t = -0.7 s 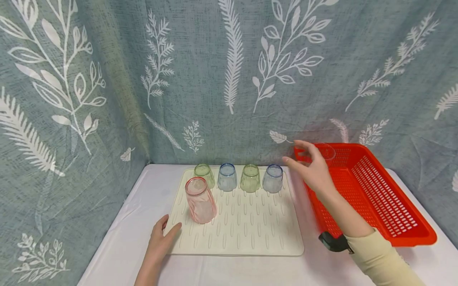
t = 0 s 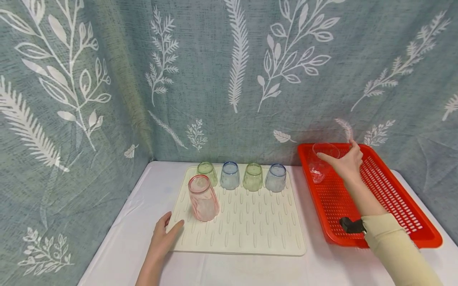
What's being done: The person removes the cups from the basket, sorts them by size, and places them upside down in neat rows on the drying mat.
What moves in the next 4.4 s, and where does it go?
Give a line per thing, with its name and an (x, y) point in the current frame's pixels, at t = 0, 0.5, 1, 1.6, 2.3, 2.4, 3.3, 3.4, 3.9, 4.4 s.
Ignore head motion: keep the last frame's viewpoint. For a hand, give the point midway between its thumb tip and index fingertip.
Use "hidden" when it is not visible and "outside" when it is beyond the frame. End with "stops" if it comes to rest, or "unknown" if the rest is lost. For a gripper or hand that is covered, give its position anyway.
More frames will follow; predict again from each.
large clear cup: (322, 163) (322, 163) (322, 163) (322, 163) (326, 160) (327, 158) (326, 146) (324, 148) (292, 176) (273, 199)
right hand: (323, 145) (318, 160) (313, 166) (309, 166) (312, 158) (314, 156) (309, 149) (304, 152) (278, 178) (261, 199)

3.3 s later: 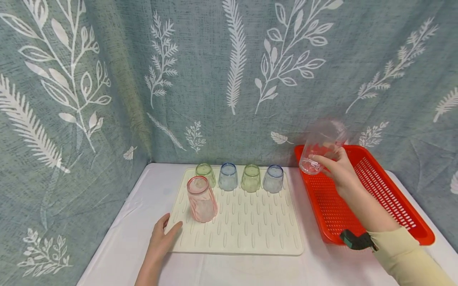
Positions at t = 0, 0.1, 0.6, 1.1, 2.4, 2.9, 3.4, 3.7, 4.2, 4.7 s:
large clear cup: (322, 147) (320, 149) (290, 176) (272, 198) (255, 216) (255, 222) (253, 213) (251, 211) (248, 212) (255, 198)
right hand: (306, 149) (301, 152) (276, 178) (259, 199) (251, 216) (246, 220) (256, 202) (256, 203) (254, 205) (260, 188)

